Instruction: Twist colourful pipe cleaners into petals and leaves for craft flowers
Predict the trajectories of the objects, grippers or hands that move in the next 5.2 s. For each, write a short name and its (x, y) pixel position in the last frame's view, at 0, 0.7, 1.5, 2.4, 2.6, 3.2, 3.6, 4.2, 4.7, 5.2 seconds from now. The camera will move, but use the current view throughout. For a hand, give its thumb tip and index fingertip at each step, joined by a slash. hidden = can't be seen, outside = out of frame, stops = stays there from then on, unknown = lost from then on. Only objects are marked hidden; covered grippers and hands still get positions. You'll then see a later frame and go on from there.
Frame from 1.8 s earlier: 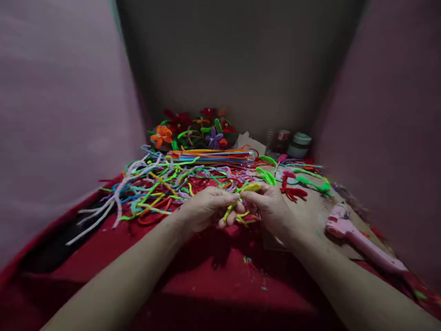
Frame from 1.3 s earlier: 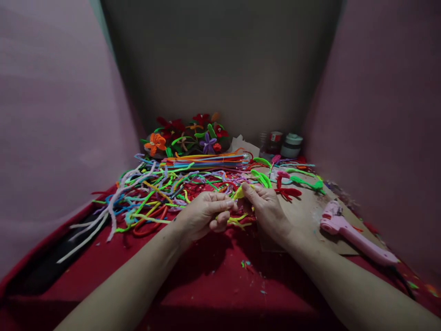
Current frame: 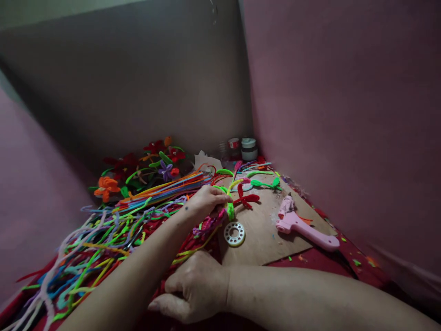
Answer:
yellow pipe cleaner petal: (234, 185) (233, 200) stops
yellow pipe cleaner: (191, 251) (191, 251) (188, 234) (194, 222) (194, 228) (184, 221) (180, 222) (183, 222) (185, 218) (185, 219)
left hand: (236, 199)/(227, 207) (147, 236)/(153, 234) (135, 252)/(143, 252) (169, 219)/(174, 229) (172, 218)/(179, 225) (167, 217)/(173, 223) (164, 219)/(171, 224) (163, 221)/(170, 220) (174, 229)/(178, 226) (178, 227)/(174, 230)
right hand: (150, 314)/(174, 308) (161, 328)/(186, 329) (152, 285)/(150, 286) (186, 218)/(185, 224) (182, 229)/(182, 239) (175, 232)/(179, 237) (174, 239)/(179, 241) (168, 252)/(175, 252) (172, 245)/(180, 251) (175, 243)/(183, 248)

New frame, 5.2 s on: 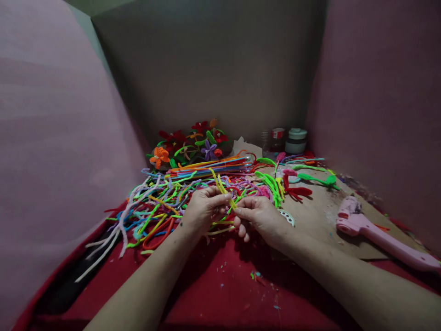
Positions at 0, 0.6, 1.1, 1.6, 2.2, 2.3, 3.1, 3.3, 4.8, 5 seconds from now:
yellow pipe cleaner: (226, 195) (229, 200) (231, 199) (235, 199) (239, 200) (240, 202) (231, 209) (230, 205) (234, 214) (233, 211)
left hand: (233, 196)/(226, 198) (235, 201)/(228, 204) (237, 201)/(230, 209) (234, 200)/(229, 198) (234, 204)/(237, 207) (232, 203)/(234, 211) (231, 210)/(224, 218) (232, 203)/(232, 203) (232, 206)/(224, 217) (228, 202)/(224, 212)
right hand: (230, 209)/(236, 216) (233, 209)/(230, 214) (237, 212)/(233, 214) (236, 207)/(236, 212) (239, 211)/(241, 216) (240, 214)/(242, 218) (239, 213)/(238, 222) (237, 206)/(239, 217) (238, 200)/(235, 204) (237, 206)/(233, 211)

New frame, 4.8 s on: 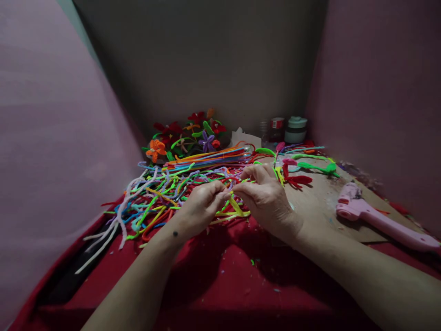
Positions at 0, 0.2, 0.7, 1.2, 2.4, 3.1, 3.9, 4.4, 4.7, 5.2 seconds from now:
yellow pipe cleaner: (234, 202) (232, 200) (231, 198) (228, 202) (236, 193) (238, 193) (239, 190) stops
left hand: (231, 194)/(223, 205) (227, 191)/(223, 201) (226, 190)/(225, 198) (233, 190)/(229, 196) (233, 188)/(228, 191) (243, 197)/(230, 186) (243, 203)/(238, 200) (241, 212)/(238, 210) (243, 210)/(239, 205) (241, 194)/(239, 202)
right hand: (237, 188)/(234, 193) (236, 195)/(232, 200) (230, 202)/(230, 207) (229, 199)/(234, 204) (239, 199)/(242, 202) (239, 199)/(242, 204) (241, 194)/(244, 194) (243, 194)/(245, 194) (240, 189)/(245, 192) (240, 189)/(242, 192)

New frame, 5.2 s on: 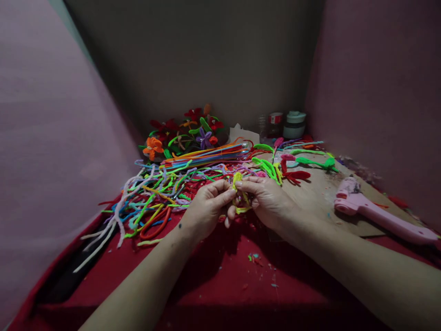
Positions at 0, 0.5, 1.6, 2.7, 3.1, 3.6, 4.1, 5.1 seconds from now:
left hand: (237, 191)/(236, 199) (231, 187)/(229, 191) (234, 194)/(231, 192) (237, 194)/(234, 189) (240, 193)/(235, 192) (237, 191)/(235, 192) (240, 199)/(234, 200) (242, 199)/(238, 201)
right hand: (236, 185)/(238, 189) (232, 191)/(238, 201) (235, 185)/(242, 188) (234, 188)/(237, 194) (232, 191)/(240, 195) (235, 179)/(240, 186) stops

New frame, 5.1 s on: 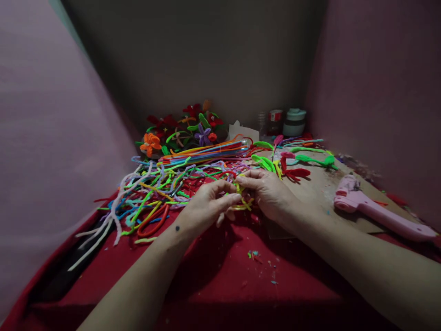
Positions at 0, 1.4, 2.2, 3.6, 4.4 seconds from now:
yellow pipe cleaner: (239, 188) (229, 189) (226, 193) (231, 193) (230, 190)
left hand: (242, 196)/(238, 199) (233, 186)/(228, 194) (228, 183)/(221, 194) (233, 186)/(229, 193) (232, 190)/(229, 196)
right hand: (237, 180)/(243, 185) (233, 194)/(240, 206) (233, 197)/(233, 201) (225, 199)/(230, 206) (227, 199)/(231, 206)

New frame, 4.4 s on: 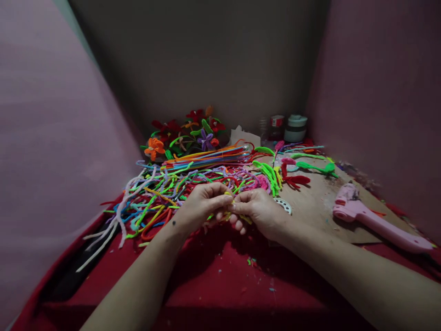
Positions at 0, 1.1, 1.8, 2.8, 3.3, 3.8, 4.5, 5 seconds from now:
yellow pipe cleaner: (232, 198) (237, 188) (229, 204) (239, 196) (240, 190) (238, 191) stops
left hand: (233, 198)/(230, 204) (234, 202)/(232, 210) (229, 197)/(227, 200) (236, 202)/(231, 210) (243, 204)/(237, 199) (239, 199)/(236, 203) (237, 199)/(234, 203) (237, 193)/(231, 196)
right hand: (228, 207)/(232, 213) (234, 193)/(244, 203) (227, 210)/(236, 214) (232, 199)/(239, 201) (236, 193)/(240, 193) (237, 195)/(241, 198) stops

